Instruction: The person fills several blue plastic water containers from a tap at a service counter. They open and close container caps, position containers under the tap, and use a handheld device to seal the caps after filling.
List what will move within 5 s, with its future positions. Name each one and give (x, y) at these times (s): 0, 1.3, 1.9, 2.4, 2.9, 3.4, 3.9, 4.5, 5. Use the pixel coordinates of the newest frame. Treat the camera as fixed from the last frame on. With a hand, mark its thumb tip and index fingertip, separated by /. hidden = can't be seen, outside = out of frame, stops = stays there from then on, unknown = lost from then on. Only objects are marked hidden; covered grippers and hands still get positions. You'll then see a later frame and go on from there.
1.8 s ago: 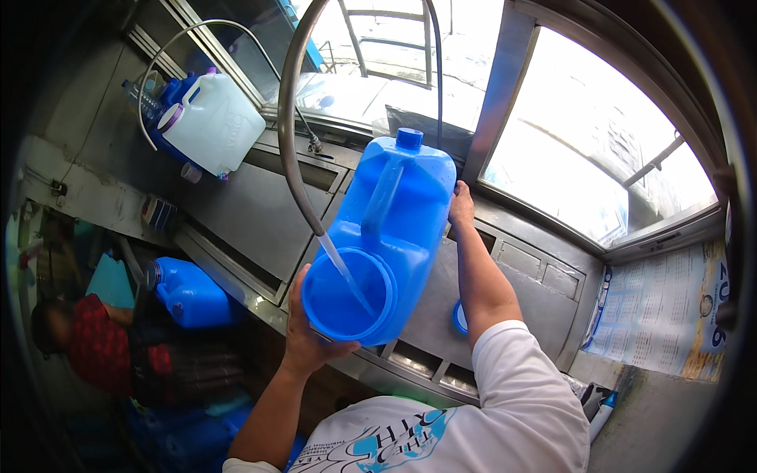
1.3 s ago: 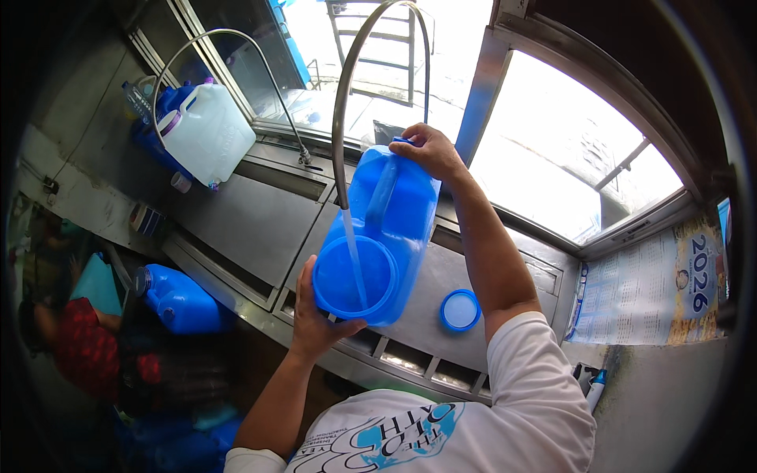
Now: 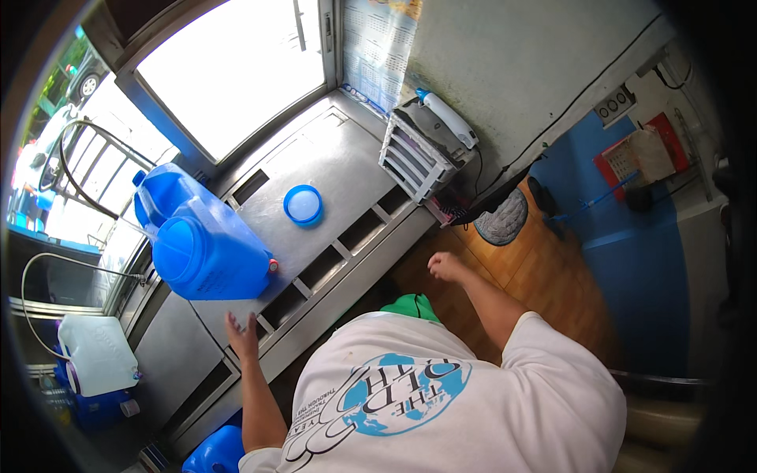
white and blue heat gun: (447, 117) (447, 117) (447, 117) (447, 117) (447, 117) (447, 117) (451, 119) (424, 92) (279, 116)
small purple seal sleeve: hidden hidden (453, 213) (405, 222) (377, 216) (361, 205) (94, 228) (140, 181) (147, 173)
left hand: (251, 315)/(228, 312) (383, 318)/(374, 311) (452, 223)/(456, 207) (408, 229)/(412, 219) (359, 224)/(355, 218) (350, 213)/(349, 205) (94, 233)/(92, 230) (139, 183)/(141, 185) (147, 174)/(145, 173)
right hand: (431, 268)/(429, 268) (449, 192)/(451, 191) (451, 201)/(441, 208) (410, 216)/(399, 218) (387, 215)/(386, 210) (375, 194)/(375, 186) (462, 144)/(473, 127) (429, 118)/(434, 109) (295, 124)/(289, 113)

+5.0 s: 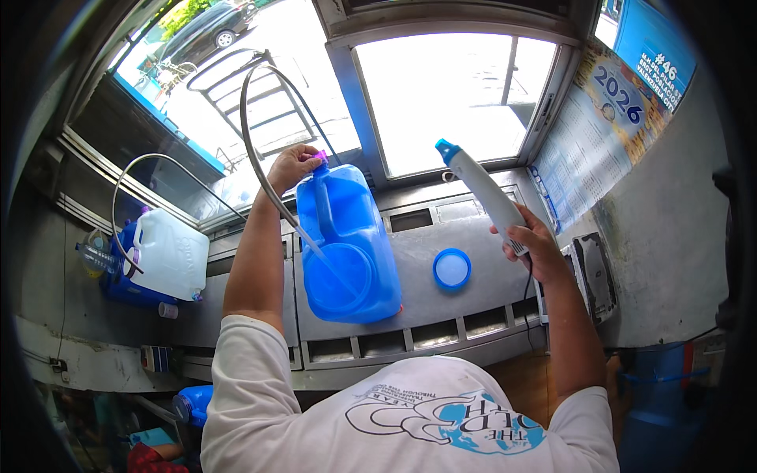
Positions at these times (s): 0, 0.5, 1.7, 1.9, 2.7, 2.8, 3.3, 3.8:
white and blue heat gun: (487, 195) (410, 180) (382, 168) stops
left hand: (321, 159)/(317, 154) (319, 163)/(314, 155) (317, 167)/(316, 160) (318, 167)/(317, 160) (315, 167)/(318, 158) (314, 168)/(316, 159) (308, 171)/(304, 153) (310, 174)/(309, 154)
right hand: (508, 229)/(501, 204) (438, 194)/(424, 179) (401, 179)/(399, 161) stops

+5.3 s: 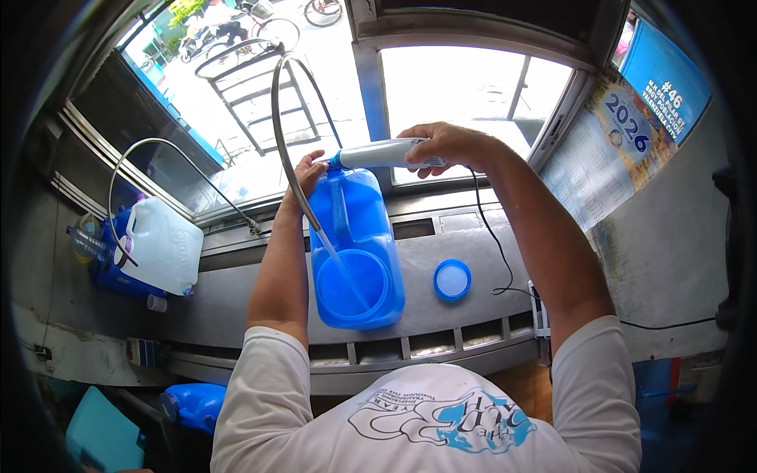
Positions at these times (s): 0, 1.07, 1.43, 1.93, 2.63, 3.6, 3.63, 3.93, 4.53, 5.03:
white and blue heat gun: (386, 154) (396, 166) (396, 164) (413, 185) (617, 283) (603, 279) (605, 281) (604, 277) (605, 289) (605, 289)
left hand: (326, 165)/(323, 151) (336, 168)/(327, 154) (327, 152)/(327, 154) (332, 155)/(332, 166) (337, 164)/(334, 154) (313, 167)/(313, 160) (318, 165)/(317, 160) (323, 160)/(321, 155) (323, 158)/(325, 153) (318, 156)/(317, 151)
right hand: (408, 160)/(403, 144) (418, 175)/(412, 156) (419, 177)/(414, 154) (453, 207)/(443, 180) (620, 313)/(625, 292) (598, 304)/(610, 297) (599, 306)/(610, 298) (597, 306)/(614, 295) (616, 334)/(618, 332) (612, 340)/(611, 340)

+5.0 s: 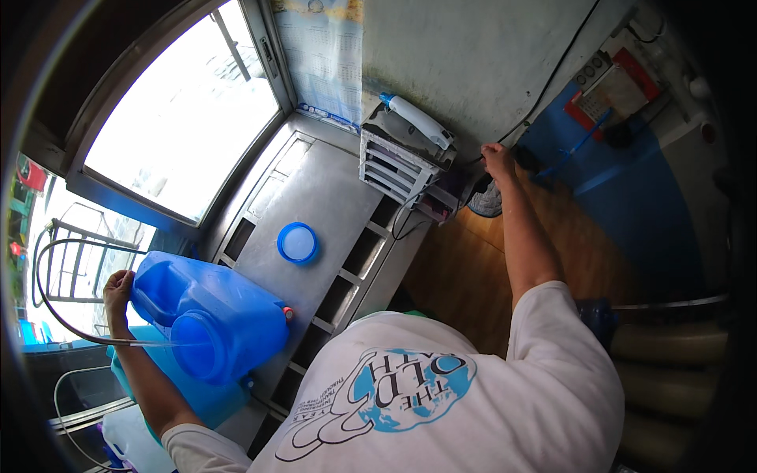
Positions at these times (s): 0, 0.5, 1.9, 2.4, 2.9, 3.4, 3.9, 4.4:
left hand: (129, 273)/(128, 269) (127, 270)/(127, 266) (130, 364)/(142, 343) (275, 386)/(276, 384) (362, 329)/(346, 328) (363, 342)/(349, 342) (354, 339)/(343, 337) (370, 280)/(362, 276)
right hand: (481, 147)/(480, 148) (510, 149)/(504, 143) (434, 189)/(433, 185) (455, 206)/(454, 204) (434, 195)/(435, 183) (442, 189)/(441, 182) (448, 184)/(447, 175) (389, 229)/(383, 216)

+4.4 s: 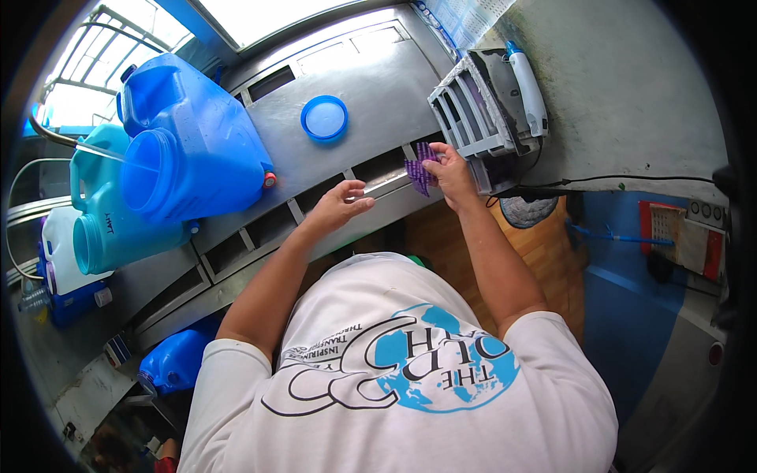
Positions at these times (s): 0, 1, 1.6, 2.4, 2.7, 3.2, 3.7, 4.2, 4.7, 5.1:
white and blue heat gun: (529, 90) (529, 90) (529, 90) (529, 90) (529, 90) (529, 90) (540, 98) (536, 95) (372, 167) (317, 185)
purple printed seal sleeve: (421, 169) (347, 194) (322, 196) (282, 193) (271, 175) (276, 184) (278, 181) (280, 180) (283, 181) (275, 177)
left hand: (370, 198)/(365, 189) (354, 201)/(351, 197) (325, 203)/(324, 196) (286, 198)/(292, 202) (285, 198)/(288, 204) (287, 193)/(291, 195) (283, 193)/(284, 192) (272, 189)/(286, 185) (274, 188)/(288, 181) (265, 187)/(277, 183)
right hand: (423, 164)/(427, 148) (502, 169)/(508, 159) (330, 190)/(330, 182) (294, 185)/(297, 187) (286, 179)/(287, 177) (313, 187)/(311, 178) (548, 130)/(564, 125) (538, 124)/(549, 115) (394, 185)/(386, 172) (336, 190)/(328, 183)

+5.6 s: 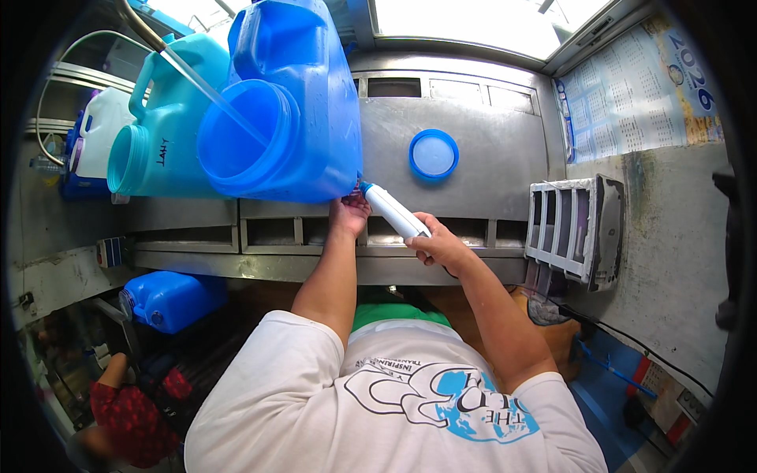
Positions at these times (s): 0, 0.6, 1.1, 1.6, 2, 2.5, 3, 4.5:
white and blue heat gun: (396, 214) (393, 221) (399, 211) (398, 212) (388, 228) (366, 231) (398, 208) (547, 208)
left hand: (339, 183)/(350, 184) (340, 183)/(349, 186) (340, 186)/(349, 192) (343, 185)/(349, 189) (340, 183)/(350, 188) (318, 236)/(321, 234) (242, 277)/(245, 273) (162, 201)/(125, 199)
right hand: (407, 244)/(408, 220) (407, 250)/(406, 227) (417, 237)/(413, 216) (419, 236)/(411, 216) (405, 256)/(401, 232) (364, 266)/(384, 235) (403, 235)/(411, 206) (565, 262)/(563, 219)

